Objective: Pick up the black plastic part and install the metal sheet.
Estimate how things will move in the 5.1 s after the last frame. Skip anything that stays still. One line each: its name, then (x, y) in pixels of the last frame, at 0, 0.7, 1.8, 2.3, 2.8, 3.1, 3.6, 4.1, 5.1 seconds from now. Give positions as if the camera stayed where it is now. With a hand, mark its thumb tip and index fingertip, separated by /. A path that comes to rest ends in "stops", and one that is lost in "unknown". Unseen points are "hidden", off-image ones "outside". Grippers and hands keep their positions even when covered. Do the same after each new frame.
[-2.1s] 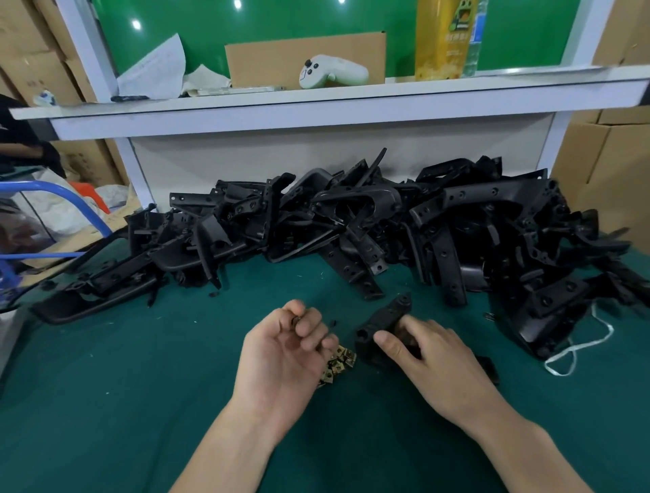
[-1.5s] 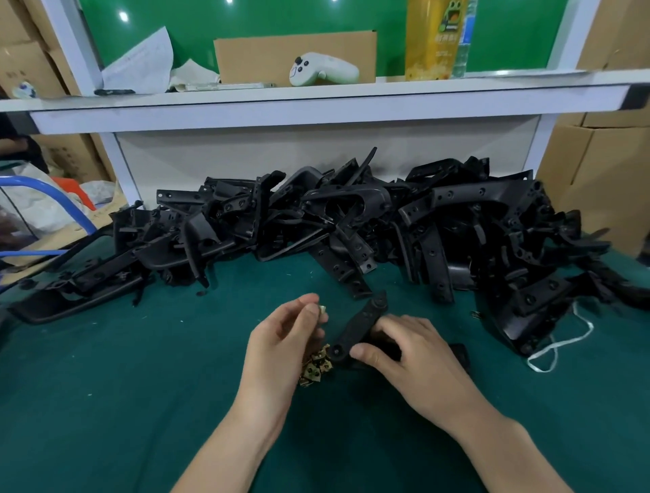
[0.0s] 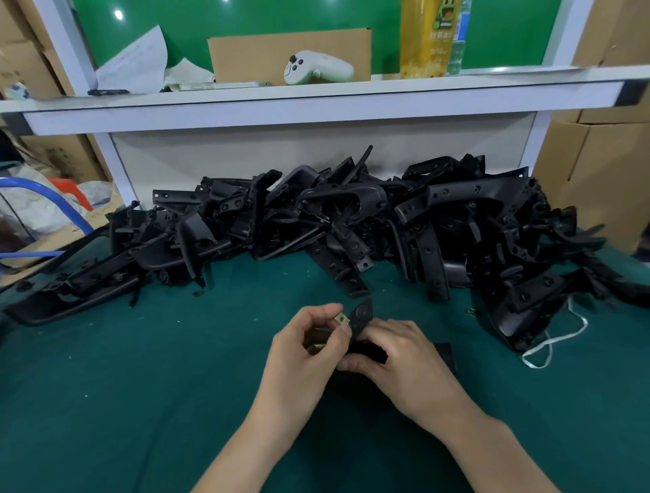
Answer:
black plastic bracket: (364, 337) (354, 335) (356, 335) (380, 322) (374, 326) stops
small brass metal clip: (342, 319) (346, 320) (352, 328) (383, 300) (374, 305) stops
small brass metal clip: hidden hidden hidden hidden hidden hidden (297, 304) (270, 307) (261, 302)
left hand: (344, 326)/(345, 310) (363, 343)/(350, 313) (365, 343)/(352, 330) (331, 366)/(321, 334) (313, 336)/(315, 334) (294, 304)/(304, 300) (290, 301)/(306, 300) (273, 304)/(282, 297) (270, 305)/(269, 288)
right hand: (338, 362)/(341, 348) (352, 351)/(347, 340) (354, 350)/(352, 349) (369, 326)/(375, 322) (362, 332)/(367, 331) stops

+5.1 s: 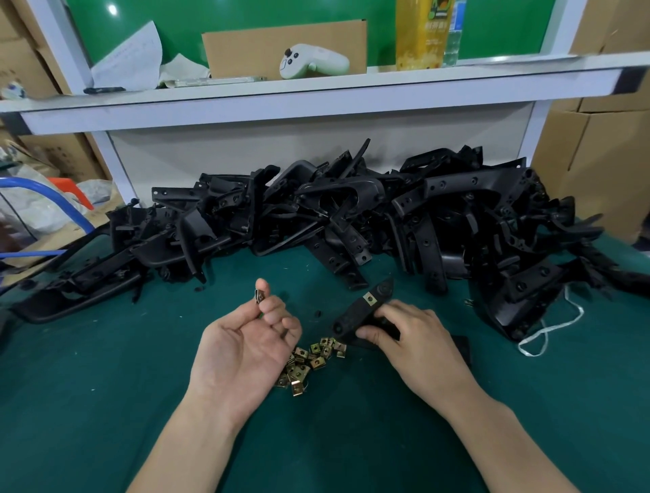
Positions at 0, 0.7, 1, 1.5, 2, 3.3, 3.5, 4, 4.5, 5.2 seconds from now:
small brass metal clip: (260, 296) (295, 291) (296, 294) (283, 295) (294, 296) (311, 309) (326, 321) (328, 320) (330, 322) (337, 317)
left hand: (269, 299)/(267, 283) (297, 297)/(301, 289) (296, 293)/(303, 297) (285, 295)/(295, 303) (292, 297)/(299, 295) (302, 310)/(314, 298) (314, 316)/(329, 308) (319, 317)/(329, 309) (323, 317)/(330, 309) (341, 327)/(336, 307)
right hand: (359, 327)/(364, 323) (358, 328)/(363, 322) (360, 328)/(362, 322) (360, 328)/(361, 323) (360, 328)/(362, 324) (356, 331)/(357, 328) (355, 333)/(355, 326) (348, 337)/(350, 328) (348, 337)/(349, 328) (352, 331)/(353, 324)

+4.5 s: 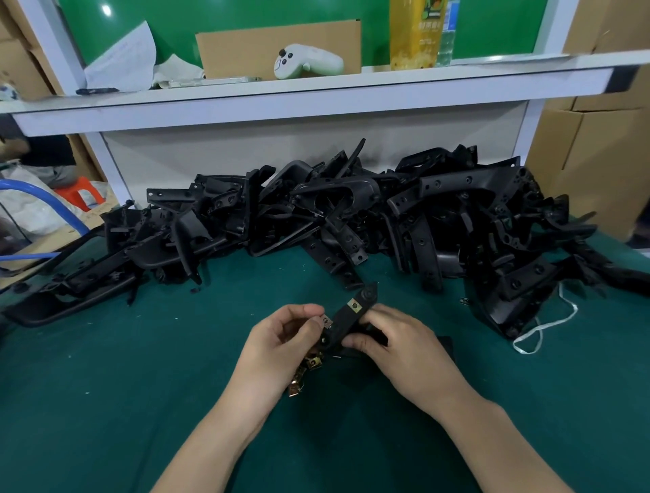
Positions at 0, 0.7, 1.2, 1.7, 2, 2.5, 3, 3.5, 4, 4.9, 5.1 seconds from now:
black plastic bracket: (355, 325) (358, 320) (358, 322) (357, 321) (357, 321) (358, 319) (350, 318) (351, 315) (351, 306) (339, 272) (340, 272)
small brass metal clip: (354, 305) (359, 301) (359, 303) (358, 302) (358, 304) (361, 298) (348, 285) (351, 282) (360, 301) (345, 310) (346, 309)
small brass metal clip: (326, 321) (333, 317) (333, 321) (333, 323) (334, 325) (331, 315) (324, 306) (323, 305) (327, 309) (314, 310) (314, 310)
left hand: (319, 317)/(325, 309) (336, 327)/(332, 307) (343, 342)/(333, 323) (342, 340)/(332, 325) (340, 341)/(332, 326) (336, 331)/(329, 309) (333, 326)/(323, 303) (330, 321)/(320, 299) (335, 321)/(331, 301) (314, 317)/(312, 301) (313, 317)/(313, 301)
right hand: (343, 336)/(345, 327) (347, 330)/(349, 324) (347, 332)/(348, 324) (347, 332)/(347, 322) (345, 332)/(344, 321) (346, 324)/(345, 313) (330, 338)/(343, 310) (335, 336)/(351, 304) (361, 317)/(356, 288) (343, 321)/(356, 300) (343, 320)/(358, 302)

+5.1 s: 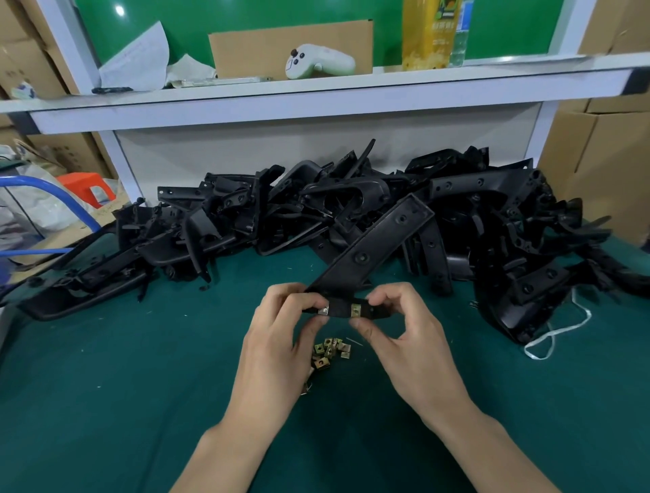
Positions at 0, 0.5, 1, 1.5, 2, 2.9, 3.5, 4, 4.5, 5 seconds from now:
black plastic bracket: (350, 272) (341, 261) (359, 320) (354, 340) (356, 341) (434, 336) (450, 341) (443, 350) (448, 365) (420, 292)
small brass metal clip: (355, 310) (361, 302) (372, 292) (369, 306) (367, 305) (454, 285) (468, 285) (461, 295) (467, 298) (441, 286)
small brass metal clip: (324, 310) (325, 303) (333, 303) (332, 310) (330, 309) (400, 290) (412, 293) (405, 301) (409, 298) (388, 293)
left hand: (323, 317)/(323, 301) (330, 311)/(317, 290) (340, 318)/(327, 287) (339, 332)/(337, 306) (329, 324)/(333, 304) (409, 314)/(410, 288) (425, 323)/(424, 298) (416, 331)/(417, 306) (421, 329)/(404, 284) (392, 299)/(391, 300)
right hand: (352, 321)/(368, 303) (362, 312)/(375, 296) (373, 295)/(371, 275) (353, 321)/(364, 296) (352, 316)/(361, 297) (429, 304)/(448, 277) (443, 304)/(459, 281) (436, 313)/(451, 291) (438, 313)/(459, 292) (417, 298)/(433, 273)

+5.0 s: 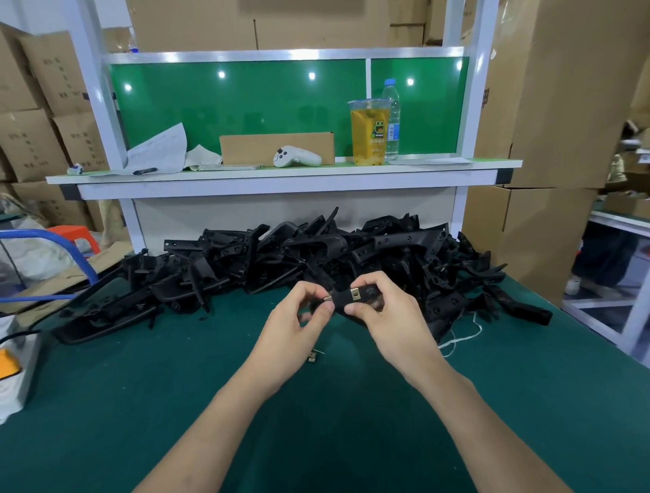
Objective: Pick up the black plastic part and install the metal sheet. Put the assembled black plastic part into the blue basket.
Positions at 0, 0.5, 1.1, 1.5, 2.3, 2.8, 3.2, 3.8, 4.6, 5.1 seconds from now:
black plastic bracket: (345, 298) (342, 296) (355, 329) (402, 322) hidden hidden hidden hidden hidden hidden
small brass metal clip: (355, 294) (356, 325) (365, 300) (409, 290) hidden hidden hidden hidden hidden hidden
small brass metal clip: (328, 299) (330, 324) (336, 303) (379, 297) hidden hidden hidden hidden hidden hidden
black plastic bracket: hidden hidden hidden hidden hidden hidden hidden (364, 281) (342, 304) (346, 312)
left hand: (331, 302)/(329, 302) (325, 335)/(322, 333) (334, 309)/(336, 307) (374, 301)/(383, 304) outside (320, 366)/(286, 333) (320, 352)/(319, 339) (313, 343)/(312, 342) (301, 330)/(303, 331) (297, 327)/(300, 335)
right hand: (345, 302)/(351, 286) (357, 331)/(360, 333) (367, 309)/(361, 289) (410, 297)/(399, 281) outside (385, 331)/(388, 305) (335, 323)/(340, 300) (358, 298)/(366, 284) (326, 322)/(320, 312) (306, 338)/(299, 328)

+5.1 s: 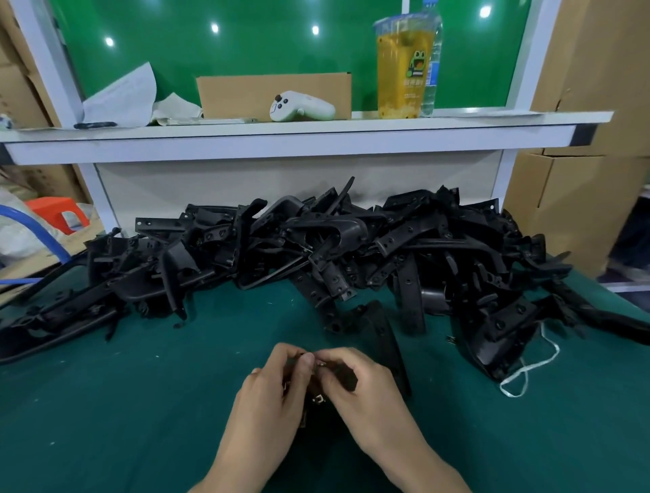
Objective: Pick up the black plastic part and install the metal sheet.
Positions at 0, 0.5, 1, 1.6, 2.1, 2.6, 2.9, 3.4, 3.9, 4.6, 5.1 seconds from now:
black plastic bracket: (380, 335) (378, 323) (384, 295) (370, 313) (361, 317) (335, 353) (332, 358) (327, 367) (318, 377) stops
small brass metal clip: (319, 363) (299, 349) (280, 337) (276, 331) (277, 327) (264, 331) (258, 333) (263, 328) (303, 349) hidden hidden
left hand: (307, 361)/(310, 367) (295, 351)/(300, 360) (277, 338)/(293, 333) (273, 345)/(277, 322) (275, 337)/(283, 318) (257, 321)/(276, 332) (251, 322)/(276, 331) (258, 328)/(269, 330) (295, 338)/(302, 336) (298, 337)/(305, 339) (301, 339)/(308, 344)
right hand: (319, 369)/(309, 355) (345, 352)/(338, 325) (390, 324)/(383, 311) (379, 337)/(367, 320) (382, 342)/(364, 322) (342, 364)/(359, 371) (341, 368)/(357, 374) (335, 377)/(352, 374) (324, 395)/(339, 375) (320, 393)/(334, 375) (319, 391)/(335, 375)

